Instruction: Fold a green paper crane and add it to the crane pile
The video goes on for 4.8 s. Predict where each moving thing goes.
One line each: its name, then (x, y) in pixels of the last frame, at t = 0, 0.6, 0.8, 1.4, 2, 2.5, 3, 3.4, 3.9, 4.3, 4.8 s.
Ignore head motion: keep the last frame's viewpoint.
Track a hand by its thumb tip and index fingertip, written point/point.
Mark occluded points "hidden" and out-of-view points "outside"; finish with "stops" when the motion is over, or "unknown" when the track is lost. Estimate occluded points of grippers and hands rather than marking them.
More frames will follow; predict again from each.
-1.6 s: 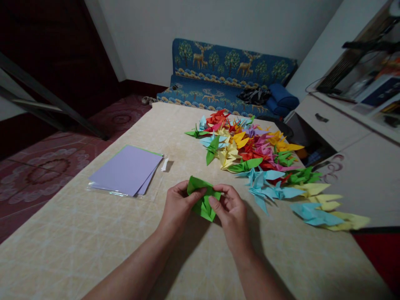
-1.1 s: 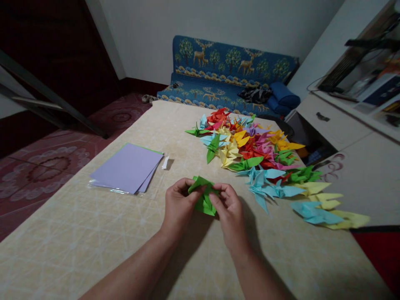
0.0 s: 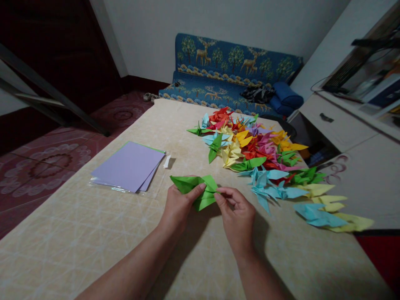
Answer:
partly folded green origami paper: (199, 189) (199, 190) (197, 189) (201, 193) (200, 188) (201, 188) (199, 188) (199, 188) (199, 190) (202, 195) (208, 198)
left hand: (209, 185)/(203, 182) (207, 185)/(201, 184) (205, 184)/(200, 184) (209, 185)/(206, 186) (202, 182)/(195, 181) (205, 184)/(199, 184) (204, 183)/(197, 183) (204, 184)/(197, 185) (205, 185)/(199, 186) (209, 187)/(201, 186) (211, 194)/(209, 184)
right hand: (218, 194)/(217, 192) (224, 194)/(218, 196) (224, 196)/(215, 197) (227, 197)/(225, 198) (225, 192)/(229, 191) (226, 191)/(232, 189) (225, 190)/(231, 183) (216, 195)/(217, 192) (214, 194)/(216, 191) (219, 194)/(218, 198) (220, 193)/(220, 190)

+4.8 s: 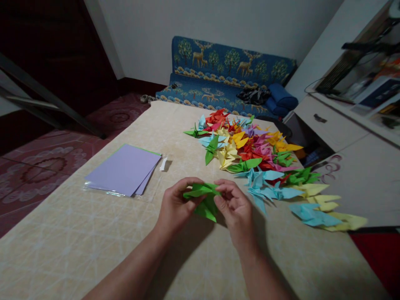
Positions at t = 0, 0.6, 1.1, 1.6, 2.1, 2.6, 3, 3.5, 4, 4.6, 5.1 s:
partly folded green origami paper: (204, 200) (209, 200) (213, 202) (208, 210) (211, 208) (205, 220) (201, 267) (201, 274) (202, 270) (199, 269) outside
left hand: (207, 196)/(204, 187) (201, 197)/(213, 195) (204, 195)/(208, 191) (205, 192)/(208, 194) (211, 197)/(211, 196) (198, 214)/(206, 213) (185, 246)/(192, 254) (191, 254)/(193, 260) (189, 251)/(183, 256) (184, 250)/(184, 245) (188, 287)/(191, 287)
right hand: (215, 195)/(216, 192) (218, 198)/(214, 191) (222, 196)/(216, 194) (216, 196)/(211, 195) (220, 193)/(214, 195) (217, 214)/(210, 212) (218, 248)/(206, 254) (214, 254)/(210, 265) (209, 245)/(217, 262) (209, 259)/(213, 256) (213, 279)/(214, 272)

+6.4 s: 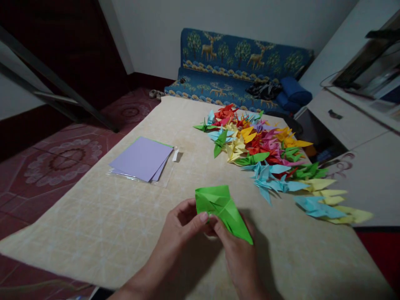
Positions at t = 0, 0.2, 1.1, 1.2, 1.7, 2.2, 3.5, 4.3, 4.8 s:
partly folded green origami paper: (220, 210) (209, 211) (208, 212) (207, 212) (203, 218) (202, 222) (203, 227) (199, 224) (199, 224)
left hand: (211, 214)/(211, 207) (207, 206)/(207, 208) (210, 206)/(205, 207) (210, 206)/(206, 208) (208, 198)/(202, 203) (208, 199)/(203, 205) (206, 219)/(210, 203) (210, 211)/(206, 211) (211, 211)/(204, 213)
right hand: (211, 217)/(213, 214) (207, 230)/(211, 213) (223, 202)/(218, 199) (221, 202)/(216, 198) (213, 205)/(216, 211) (210, 206)/(215, 200) (214, 210)/(213, 203) (214, 207)/(211, 207) (215, 206)/(213, 206)

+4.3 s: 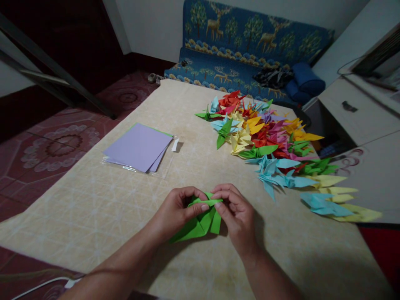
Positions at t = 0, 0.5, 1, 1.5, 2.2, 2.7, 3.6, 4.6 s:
partly folded green origami paper: (200, 219) (200, 219) (201, 220) (201, 218) (201, 224) (211, 210) (213, 215) (213, 198)
left hand: (212, 206)/(207, 205) (213, 207)/(205, 208) (212, 204)/(204, 209) (208, 203)/(202, 209) (211, 208)/(207, 209) (210, 203)/(204, 190) (215, 205)/(212, 206) (206, 193)/(199, 184)
right hand: (217, 202)/(213, 201) (217, 200)/(216, 201) (220, 195)/(215, 202) (214, 198)/(215, 201) (215, 199)/(224, 203) (231, 190)/(238, 196) (228, 189)/(235, 192) (221, 192)/(225, 203)

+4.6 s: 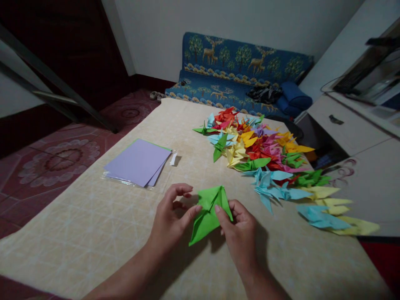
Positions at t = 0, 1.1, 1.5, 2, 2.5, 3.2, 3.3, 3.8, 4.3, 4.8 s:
partly folded green origami paper: (209, 212) (208, 209) (205, 212) (205, 215) (202, 220) (191, 245) (187, 242) (188, 232) (186, 229) (187, 224)
left hand: (202, 208)/(196, 198) (198, 215)/(201, 202) (194, 228)/(200, 219) (179, 210)/(186, 204) (179, 212)/(185, 198) (194, 211)/(192, 218) (191, 207)/(191, 205) (189, 218)/(182, 206) (193, 209)/(196, 201) (195, 256)/(190, 235)
right hand: (217, 207)/(221, 217) (220, 210)/(222, 198) (216, 228)/(208, 213) (205, 241)/(204, 242) (198, 216)/(196, 203) (194, 223)/(197, 229) (194, 224)/(197, 231) (202, 215)/(202, 214) (213, 231)/(199, 220) (206, 227)/(196, 214)

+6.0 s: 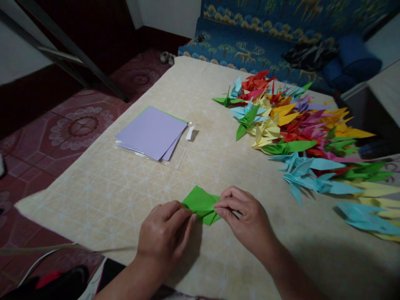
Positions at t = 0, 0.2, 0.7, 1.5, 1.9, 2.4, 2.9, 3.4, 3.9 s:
partly folded green origami paper: (202, 205) (201, 205) (201, 205) (204, 206) (203, 205) (202, 197) (208, 208) (214, 217) (211, 206)
left hand: (192, 217)/(192, 220) (193, 216)/(191, 222) (192, 214)/(189, 223) (191, 213)/(188, 221) (186, 217)/(183, 227) (191, 203)/(183, 191) (220, 202)/(210, 207) (224, 203)/(216, 209) (206, 193)/(206, 191)
right hand: (218, 207)/(215, 210) (218, 207)/(216, 210) (220, 207)/(217, 210) (218, 206)/(217, 199) (217, 207)/(217, 200) unknown

